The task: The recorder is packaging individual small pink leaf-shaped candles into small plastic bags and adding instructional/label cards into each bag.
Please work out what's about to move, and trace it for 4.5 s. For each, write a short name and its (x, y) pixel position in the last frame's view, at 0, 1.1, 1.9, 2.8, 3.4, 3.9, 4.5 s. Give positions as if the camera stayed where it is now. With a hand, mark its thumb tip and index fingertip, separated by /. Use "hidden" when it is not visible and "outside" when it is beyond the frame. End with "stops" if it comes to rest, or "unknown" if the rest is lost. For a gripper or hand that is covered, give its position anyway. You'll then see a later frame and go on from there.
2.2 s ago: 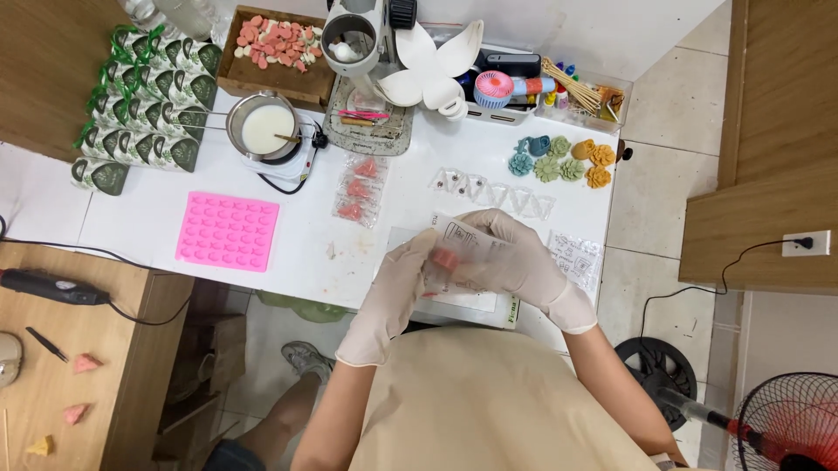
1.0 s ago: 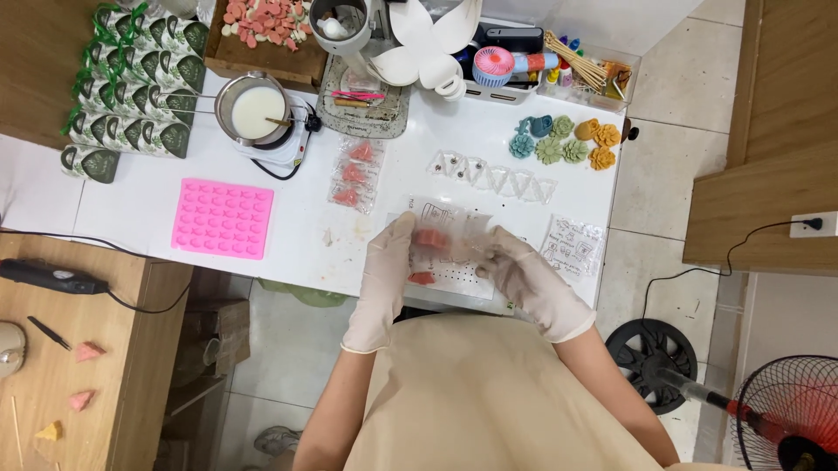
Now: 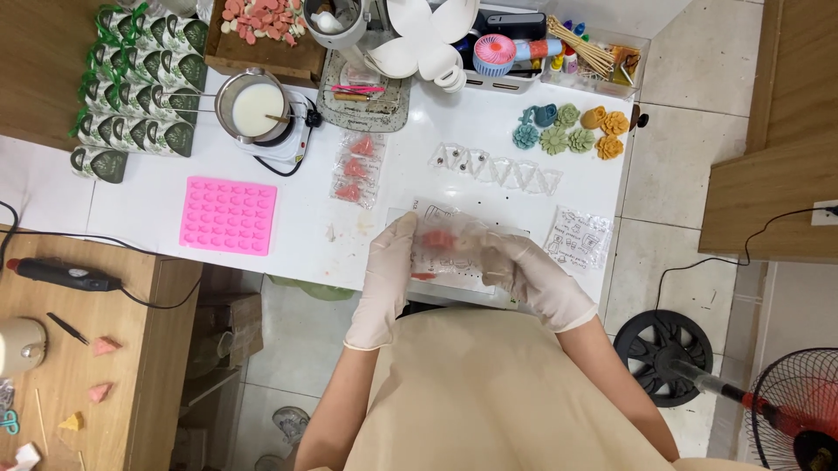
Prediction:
printed plastic bag with pink candle: (453, 241) (524, 221) (526, 218) (507, 225) (494, 202) (476, 212) (481, 209)
left hand: (411, 219)/(427, 221) (479, 201)/(491, 200) (500, 188)/(516, 196) (477, 195)/(495, 169) (492, 225)/(481, 160) (472, 233)/(463, 173) (457, 232)/(453, 181)
right hand: (485, 242)/(469, 242) (530, 242)/(532, 221) (548, 245)/(558, 233) (572, 222)/(590, 201) (516, 225)/(515, 224) (500, 244)/(517, 222) (515, 232)/(538, 234)

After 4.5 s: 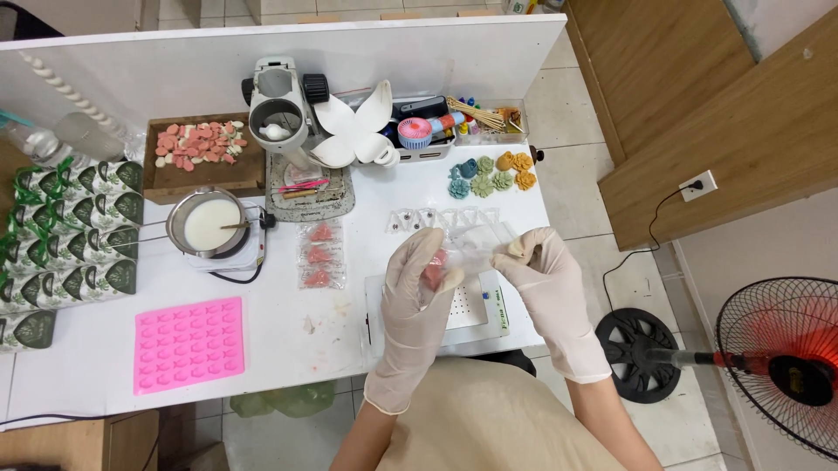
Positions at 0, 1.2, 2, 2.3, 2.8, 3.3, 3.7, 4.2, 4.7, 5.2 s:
printed plastic bag with pink candle: (465, 253) (452, 265) (448, 270) (444, 269) (428, 257) (424, 255) (428, 258) (430, 271) (440, 263) (417, 255)
left hand: (455, 278)/(440, 236) (413, 276)/(430, 271) (433, 269)/(444, 248) (424, 265)/(434, 244) (403, 247)/(420, 240) (407, 254)/(420, 245) (404, 253)/(420, 245) (396, 265)/(422, 254) (413, 264)/(419, 271) (417, 273)/(418, 259)
right hand: (496, 262)/(515, 256) (452, 305)/(448, 223) (458, 247)/(453, 238) (470, 236)/(459, 218) (461, 235)/(459, 220) (454, 249)/(455, 245) (456, 247)/(459, 243) (462, 250)/(454, 243) (472, 246)/(467, 251) (433, 260)/(421, 224)

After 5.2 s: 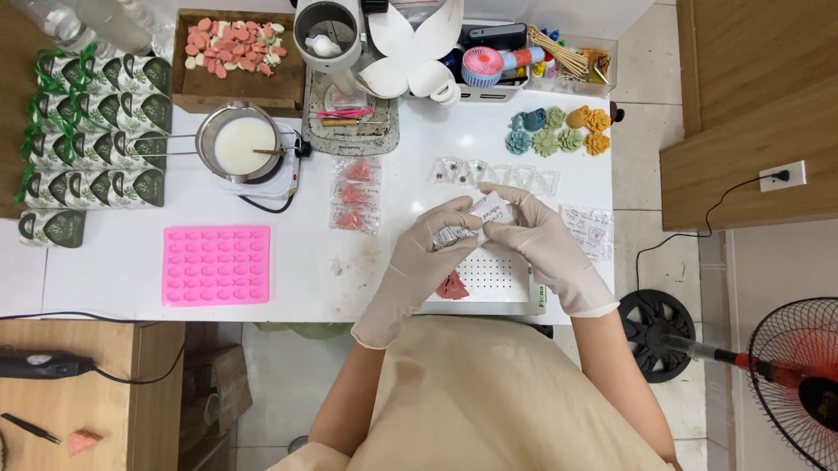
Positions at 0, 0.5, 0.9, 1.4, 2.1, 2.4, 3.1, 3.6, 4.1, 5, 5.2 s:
printed plastic bag with pink candle: (474, 220) (448, 209) (403, 182) (407, 177) (404, 184) (400, 180) (408, 164) stops
printed plastic bag: hidden hidden hidden hidden hidden hidden (587, 229) (570, 204) (587, 214) (477, 223) (470, 236)
left hand: (473, 243)/(476, 228) (457, 221)/(439, 193) (398, 183)/(397, 181) (403, 173)/(409, 181) (401, 180)/(399, 177) (396, 178)/(401, 182) (389, 196)/(388, 193) (507, 220)/(484, 185) (446, 218)/(435, 189) (485, 218)/(484, 208) (485, 231)/(482, 227)
right hand: (491, 230)/(485, 186) (457, 192)/(457, 174) (494, 169)/(484, 160) (513, 192)/(503, 186) (521, 200)/(511, 195) (564, 211)/(553, 205) (577, 256)/(577, 248) (622, 209)/(618, 205) (577, 236)/(581, 229) (525, 239)/(536, 215) (507, 242)/(518, 225)

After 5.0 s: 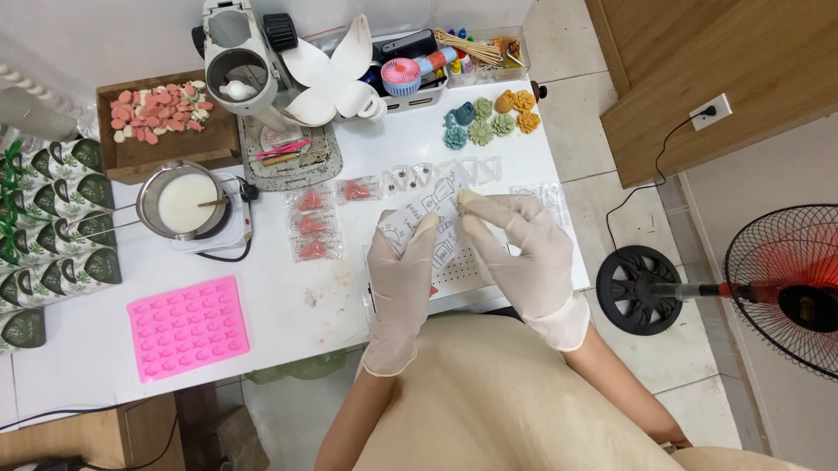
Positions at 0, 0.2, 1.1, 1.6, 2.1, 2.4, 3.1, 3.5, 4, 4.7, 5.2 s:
printed plastic bag: (426, 225) (424, 240) (421, 219) (397, 200) (383, 199) (381, 203) (392, 209) (408, 206) (400, 212) (387, 224) (340, 223)
left hand: (430, 219)/(428, 210) (434, 231)/(431, 228) (460, 230)/(405, 208) (417, 217)/(373, 191) (400, 210)/(398, 191) (388, 205)/(339, 162) (393, 217)/(342, 160) (422, 241)/(383, 168) (412, 230)/(360, 172) (342, 201)/(354, 179) (288, 214)/(317, 188)
right hand: (469, 227)/(470, 202) (456, 234)/(462, 216) (465, 211)/(460, 208) (438, 242)/(440, 227) (427, 262)/(423, 244) (432, 249)/(428, 222) (427, 226)/(448, 213) (435, 204)/(439, 195) (423, 204)/(429, 196) (421, 244)/(427, 194) (442, 308)/(422, 264)

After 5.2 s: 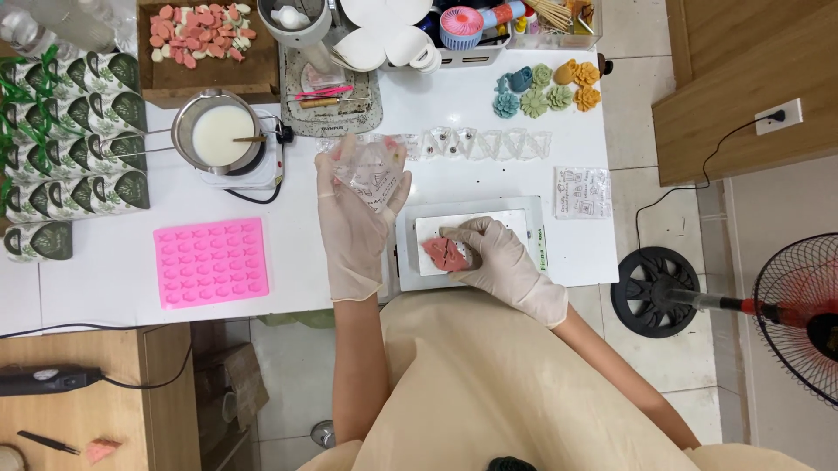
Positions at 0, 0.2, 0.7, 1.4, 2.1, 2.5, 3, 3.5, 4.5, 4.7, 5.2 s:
printed plastic bag: (371, 174) (375, 170) (404, 173) (448, 176) (439, 201) (433, 207) (465, 211) (468, 196) (480, 194) (480, 203) (485, 217)
pink leaf-shaped candle: (456, 255) (476, 248) (443, 215) (451, 179) (415, 196) (410, 197) hidden hidden hidden hidden hidden
left hand: (319, 155)/(352, 132) (325, 155)/(359, 132) (354, 159)/(364, 115) (434, 186)/(409, 117) (405, 198)/(407, 170) (403, 194)/(408, 172) (438, 205)/(468, 198) (431, 198)/(449, 221) (451, 199)/(465, 206) (450, 203)/(465, 208) (437, 222)/(472, 214)
right hand: (460, 280)/(447, 231) (470, 268)/(471, 226) (435, 246)/(445, 181) (459, 207)/(472, 179) (447, 217)/(432, 202) (467, 224)/(453, 202) (497, 205)/(504, 199) (511, 183)/(515, 178) (503, 196)/(503, 196) (510, 201)/(504, 192) (530, 208)/(518, 218)

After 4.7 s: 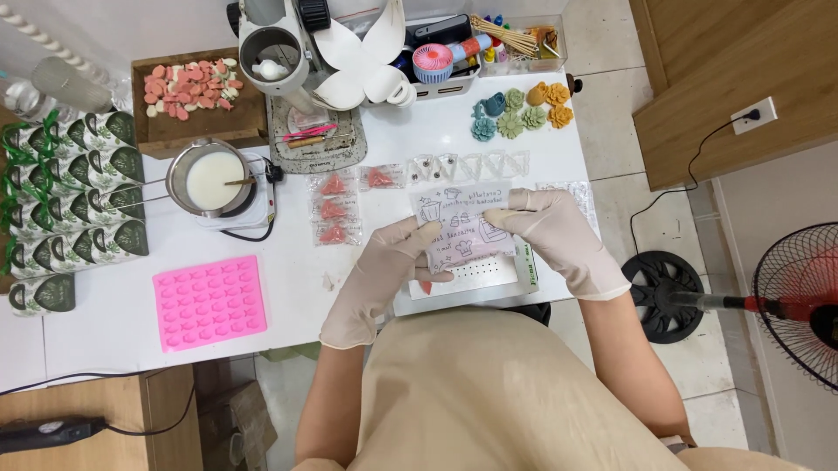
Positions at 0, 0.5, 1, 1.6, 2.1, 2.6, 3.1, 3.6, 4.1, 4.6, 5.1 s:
printed plastic bag: (465, 225) (470, 238) (434, 253) (363, 206) (378, 214) (376, 209) (381, 198) stops
pink leaf-shaped candle: hidden hidden hidden (363, 205) (377, 213) (378, 208) (382, 197) stops
printed plastic bag: (570, 196) (570, 196) (570, 196) (570, 196) (570, 196) (570, 196) (570, 196) (559, 200) (580, 186) (460, 207) (429, 229)
left hand: (435, 227)/(451, 231) (424, 247)/(456, 236) (435, 277)/(430, 256) (357, 213)/(361, 206) (384, 226)/(380, 225) (385, 221)/(380, 221) (419, 275)/(411, 240) (545, 447)/(528, 377) (457, 239)/(452, 227) (451, 218)/(453, 201) (421, 232)/(422, 216)
right hand: (492, 220)/(487, 212) (512, 226)/(501, 236) (453, 256)/(433, 223) (466, 148)/(445, 101) unknown

